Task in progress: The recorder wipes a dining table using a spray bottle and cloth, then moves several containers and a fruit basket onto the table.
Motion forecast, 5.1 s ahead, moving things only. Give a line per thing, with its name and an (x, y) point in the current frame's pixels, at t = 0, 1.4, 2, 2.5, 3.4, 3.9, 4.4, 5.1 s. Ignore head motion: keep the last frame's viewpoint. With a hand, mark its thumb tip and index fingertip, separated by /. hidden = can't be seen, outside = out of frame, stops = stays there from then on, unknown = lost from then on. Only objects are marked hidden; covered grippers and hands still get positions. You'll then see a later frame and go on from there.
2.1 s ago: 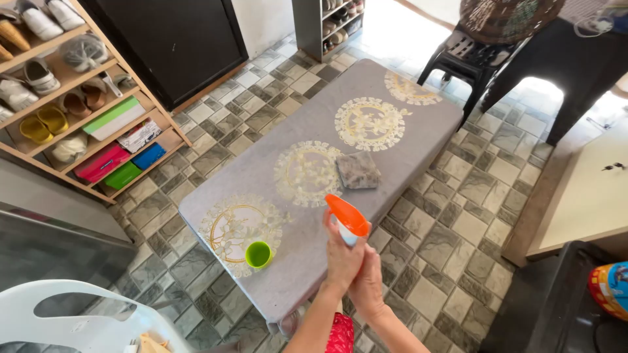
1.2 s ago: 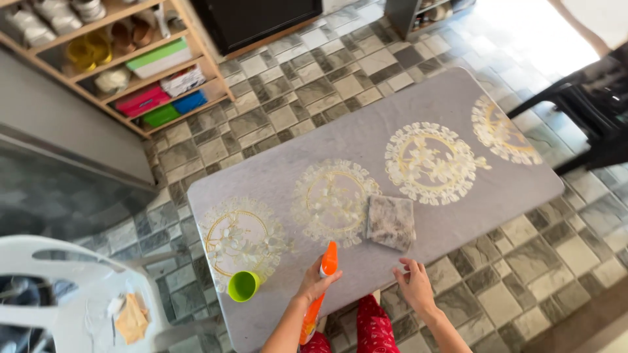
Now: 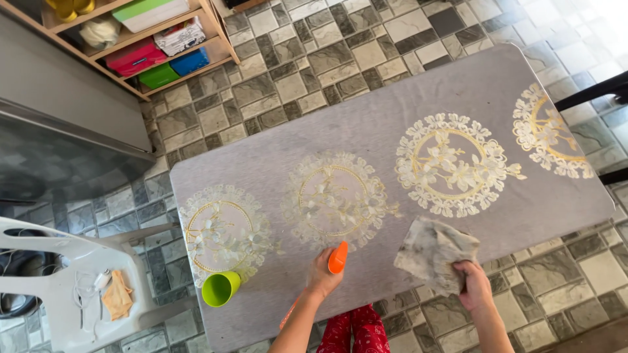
orange spray bottle: (324, 276) (339, 265) (374, 249) (378, 243) (336, 257) (382, 253) (464, 221) (462, 199)
gray cleaning cloth: (436, 255) (449, 235) (469, 235) (486, 244) (379, 201) (514, 213) (579, 206) (589, 202)
left hand: (338, 264)/(340, 258) (358, 260)/(356, 248) (388, 246)/(392, 233) (391, 240)/(396, 223) (351, 257)/(343, 235) (393, 249)/(393, 241) (480, 214)/(480, 207) (472, 190)/(469, 186)
right hand: (455, 266)/(458, 260) (421, 259)/(429, 228) (447, 257)/(459, 224) (456, 249)/(478, 230) (350, 225)/(359, 194) (480, 226)/(495, 206) (538, 217)/(554, 201) (546, 210)/(563, 191)

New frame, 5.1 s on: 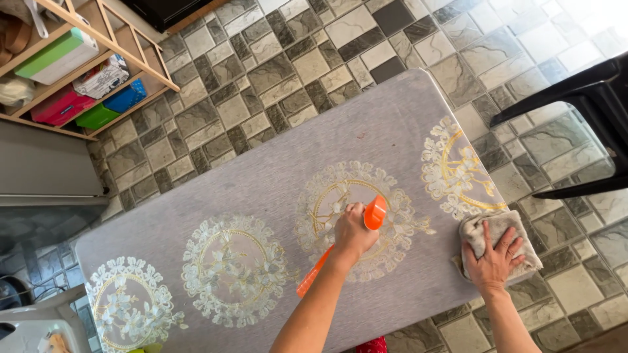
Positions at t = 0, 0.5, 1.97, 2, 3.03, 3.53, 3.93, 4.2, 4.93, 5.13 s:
orange spray bottle: (353, 235) (295, 269) (339, 226) (340, 224) (231, 285) (238, 305) (255, 294) (271, 276) (271, 279) (258, 286)
gray cleaning cloth: (498, 245) (372, 158) (480, 244) (481, 244) (297, 274) (497, 240) (354, 199) (348, 257) (341, 139) (295, 185)
left hand: (366, 225)/(364, 221) (307, 262)/(303, 254) (356, 215)/(355, 211) (356, 214)/(355, 209) (244, 272)/(240, 248) (248, 280)/(245, 265) (262, 272)/(252, 257) (275, 259)/(261, 244) (276, 270)/(258, 262) (264, 277)/(246, 267)
right hand: (463, 243)/(486, 221) (349, 170)/(356, 145) (448, 249)/(463, 229) (448, 249)/(463, 229) (298, 300)/(275, 276) (462, 246)/(483, 223) (352, 205)/(346, 193) (351, 295)/(332, 265) (329, 178)/(322, 146) (296, 212)/(277, 187)

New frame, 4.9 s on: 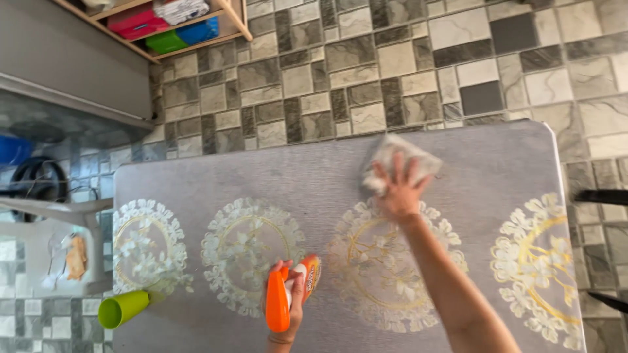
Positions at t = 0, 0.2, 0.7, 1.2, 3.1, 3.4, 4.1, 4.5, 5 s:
orange spray bottle: (290, 288) (276, 291) (263, 291) (256, 297) (170, 351) (200, 347) (241, 351) (215, 332) (170, 326)
gray cleaning cloth: (400, 167) (338, 197) (546, 180) (330, 190) (394, 310) (256, 304) (455, 337) (446, 342) (365, 302)
left hand: (298, 280)/(282, 266) (285, 284)/(270, 267) (273, 286)/(258, 267) (260, 290)/(247, 273) (187, 351)/(193, 329) (214, 343)/(214, 330) (256, 339)/(258, 336) (228, 323)/(229, 321) (179, 319)/(186, 314)
right hand: (373, 201)/(378, 167) (330, 223)/(320, 193) (508, 179)/(542, 159) (317, 218)/(310, 190) (361, 308)/(388, 292) (245, 324)/(238, 300) (420, 336)/(448, 319) (411, 336)/(441, 322) (336, 303)/(357, 282)

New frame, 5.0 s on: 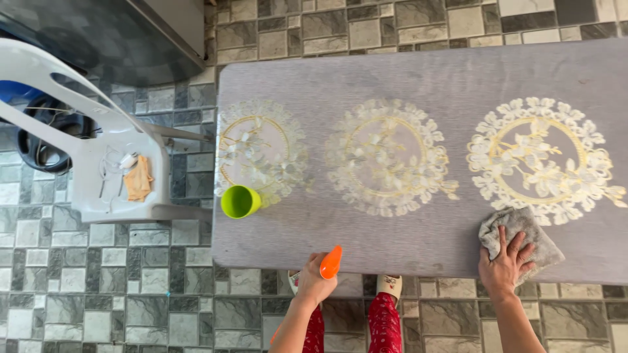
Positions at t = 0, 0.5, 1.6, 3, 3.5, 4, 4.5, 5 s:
orange spray bottle: (318, 281) (275, 287) (255, 225) (127, 301) (142, 289) (177, 275) (192, 254) (205, 245)
gray cleaning cloth: (519, 243) (415, 225) (481, 216) (427, 239) (269, 189) (465, 211) (375, 152) (299, 219)
green plastic cup: (240, 201) (240, 201) (268, 198) (143, 261) (158, 260) (192, 239) (207, 219) (220, 207)
left hand: (326, 274)/(332, 269) (294, 273)/(296, 263) (281, 221)/(252, 187) (161, 274)/(119, 257) (175, 275)/(134, 254) (206, 254)/(169, 235) (223, 236)/(188, 219) (236, 227)/(196, 211)
right hand: (484, 249)/(502, 228) (384, 238)/(397, 212) (447, 219)/(472, 200) (399, 252)/(412, 229) (269, 218)/(251, 193) (436, 213)/(457, 197) (348, 167)/(362, 143) (311, 246)/(278, 227)

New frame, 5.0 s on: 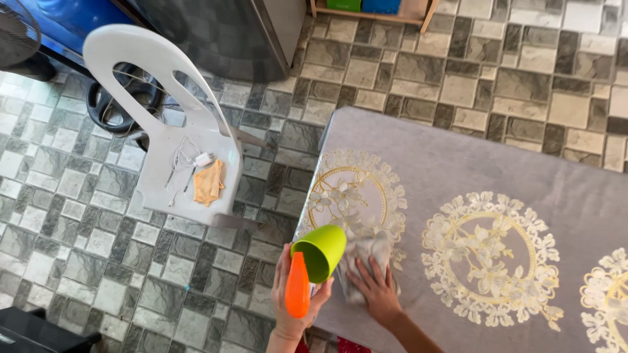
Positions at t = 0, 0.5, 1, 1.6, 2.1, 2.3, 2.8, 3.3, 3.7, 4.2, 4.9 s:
orange spray bottle: (299, 288) (223, 317) outside outside outside outside outside outside outside outside outside
gray cleaning cloth: (366, 265) (393, 281) hidden hidden hidden hidden hidden hidden hidden hidden hidden
green plastic cup: (319, 252) (227, 279) outside outside outside outside outside outside outside outside outside
left hand: (329, 276)/(297, 251) (256, 296)/(218, 272) outside/(89, 340) outside outside outside outside outside outside outside outside
right hand: (371, 294)/(347, 268) (373, 327)/(366, 284) (197, 344)/(157, 289) outside outside outside outside outside outside outside outside

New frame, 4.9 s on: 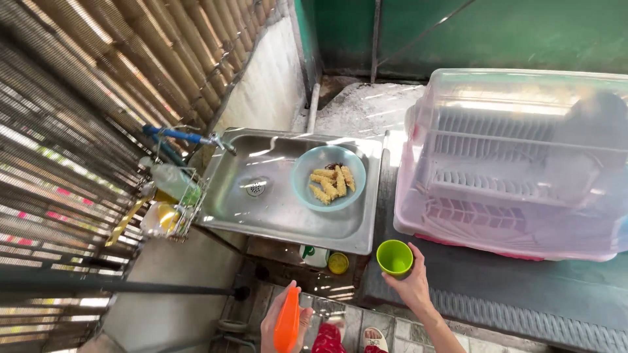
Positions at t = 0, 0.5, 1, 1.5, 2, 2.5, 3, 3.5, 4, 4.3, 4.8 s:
orange spray bottle: (286, 322) (315, 327) outside outside outside hidden hidden hidden hidden hidden hidden
green plastic cup: (394, 258) (398, 291) outside hidden hidden hidden hidden hidden hidden hidden hidden
left hand: (311, 310)/(298, 289) (341, 327)/(335, 304) outside outside outside unknown
right hand: (385, 275)/(410, 244) (386, 306)/(420, 281) outside outside unknown

